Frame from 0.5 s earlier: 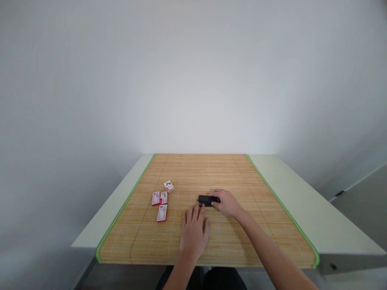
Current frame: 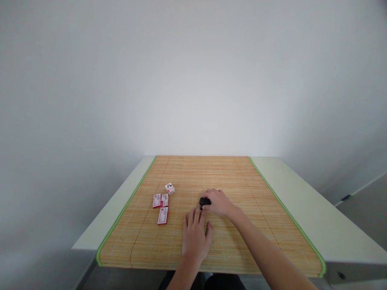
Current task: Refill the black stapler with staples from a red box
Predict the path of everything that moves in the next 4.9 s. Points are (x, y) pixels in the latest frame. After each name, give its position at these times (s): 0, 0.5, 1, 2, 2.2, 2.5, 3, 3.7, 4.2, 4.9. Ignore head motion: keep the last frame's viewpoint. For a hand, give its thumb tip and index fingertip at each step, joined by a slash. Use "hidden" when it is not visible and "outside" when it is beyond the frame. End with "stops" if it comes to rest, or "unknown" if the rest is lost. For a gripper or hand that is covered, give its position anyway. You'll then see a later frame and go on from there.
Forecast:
black stapler: (207, 203) (218, 204) stops
red staple box: (163, 215) (163, 215) (163, 215) (198, 226) (206, 223) (210, 225) (213, 225) (216, 227) (219, 227) (220, 227)
left hand: (209, 224)/(208, 209) (207, 224)/(206, 206) (206, 223)/(206, 206) (194, 232)/(196, 223) (201, 231)/(202, 219) (205, 232)/(204, 223) (208, 234)/(207, 223) (203, 234)/(202, 224) stops
right hand: (206, 207)/(204, 202) (227, 196)/(225, 192) (241, 207)/(239, 198) (239, 208)/(241, 197) (241, 213)/(246, 203) (225, 234)/(224, 229) (222, 232)/(222, 230) (228, 232)/(224, 222) (232, 233)/(228, 222) (232, 233)/(228, 222)

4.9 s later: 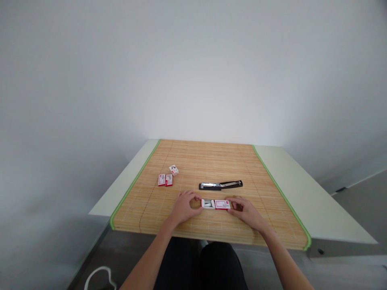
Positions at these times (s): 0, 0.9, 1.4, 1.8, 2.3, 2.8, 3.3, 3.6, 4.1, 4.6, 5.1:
red staple box: (219, 205) (219, 203) (219, 204) (210, 204) (209, 204) (213, 204) (214, 204) (217, 203) (218, 203) (212, 204) (212, 205)
silver staple strip: (208, 204) (208, 204) (208, 204) (211, 202) (210, 202) (220, 201) (221, 206) (224, 205) (228, 204) (220, 208) (218, 209)
left hand: (202, 208)/(201, 201) (208, 209)/(206, 202) (209, 212)/(207, 199) (208, 210)/(206, 201) stops
right hand: (230, 210)/(227, 201) (231, 209)/(228, 201) (229, 210)/(227, 200) (213, 204)/(212, 205) (213, 204)/(213, 206) (219, 201)/(220, 202) (219, 207)/(218, 208) (221, 207)/(220, 203) (228, 207)/(226, 205) (219, 211)/(219, 207) (220, 212)/(217, 208)

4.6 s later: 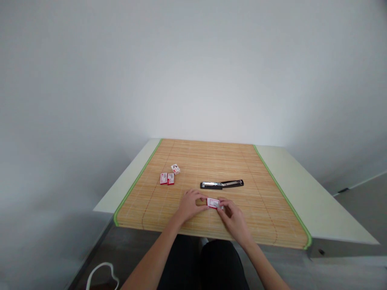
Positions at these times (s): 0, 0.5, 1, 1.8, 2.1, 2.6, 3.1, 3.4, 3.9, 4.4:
silver staple strip: (221, 207) (219, 208) (219, 208) (219, 208) (218, 202) (208, 184) (207, 184) (208, 184) (208, 184) (211, 185)
left hand: (210, 208)/(208, 200) (208, 207)/(208, 200) (209, 209)/(210, 199) (211, 211)/(211, 201) (204, 195)/(202, 190) (205, 189)/(205, 182) stops
right hand: (220, 209)/(220, 206) (221, 211)/(218, 207) (222, 211)/(219, 208) (221, 211)/(219, 207) (222, 204)/(219, 200) (209, 184)/(208, 183) (209, 185)/(208, 184) (210, 186)/(207, 183) (213, 189)/(210, 185) (241, 186)/(240, 179)

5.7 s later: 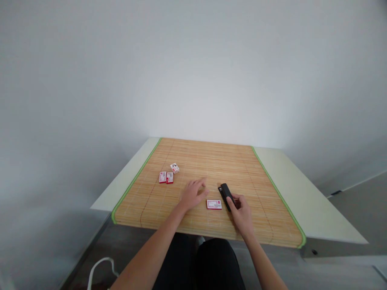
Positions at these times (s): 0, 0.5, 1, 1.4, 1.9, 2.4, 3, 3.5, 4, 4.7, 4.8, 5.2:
red staple box: (214, 205) (207, 200) (205, 202) (213, 200) (215, 201) (219, 207) stops
red staple box: (170, 177) (170, 177) (170, 177) (170, 177) (170, 177) (170, 178) (202, 195) (215, 200) (217, 200) (222, 206) stops
red staple box: (163, 176) (163, 176) (163, 176) (163, 176) (163, 176) (163, 176) (163, 176) (163, 176) (163, 176) (163, 177) (163, 179) (207, 196)
left hand: (208, 192)/(208, 179) (214, 207)/(212, 194) (210, 215)/(205, 201) (218, 208)/(212, 197) (221, 212)/(213, 199) (173, 183)/(167, 171) (202, 204)/(201, 190) (214, 211)/(214, 194) (215, 211)/(215, 194) (164, 184)/(159, 169) (166, 186)/(162, 171) (207, 204)/(209, 188)
right hand: (231, 199)/(231, 196) (231, 198)/(231, 190) (230, 198)/(229, 190) (223, 198)/(222, 190) (224, 199)/(224, 191) (229, 197)/(229, 190) (228, 199)/(227, 191) (224, 200)/(222, 194) stops

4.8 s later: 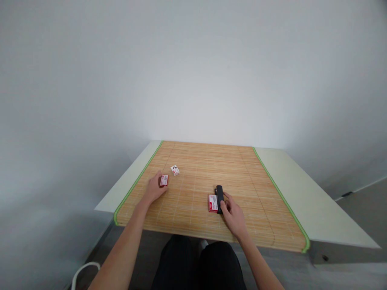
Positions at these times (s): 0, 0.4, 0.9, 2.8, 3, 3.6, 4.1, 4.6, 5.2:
black stapler: (220, 199) (220, 199) (220, 199) (221, 200) (221, 200) (221, 199) (220, 200) (225, 200) (260, 199)
red staple box: (211, 210) (211, 210) hidden hidden hidden hidden hidden hidden (251, 207)
red staple box: (213, 202) (213, 202) (213, 202) (213, 202) hidden hidden hidden hidden (252, 205)
red staple box: (164, 180) (206, 197) (214, 200) (213, 203) (214, 203) (215, 204) (214, 204) (218, 205) (254, 202)
small white printed box: (175, 170) (175, 170) (175, 170) (212, 189) (212, 189) (212, 190) (212, 190) (216, 190) (249, 189)
left hand: (166, 187)/(163, 173) (206, 205)/(207, 189) (216, 214)/(215, 192) (210, 184)/(210, 179) unknown
right hand: (224, 202)/(224, 194) (224, 202)/(223, 194) (224, 202)/(224, 194) (225, 201)/(225, 192) (222, 209)/(226, 194) (218, 215)/(221, 196) (219, 215)/(221, 196) (223, 215)/(225, 197) (260, 213)/(259, 196)

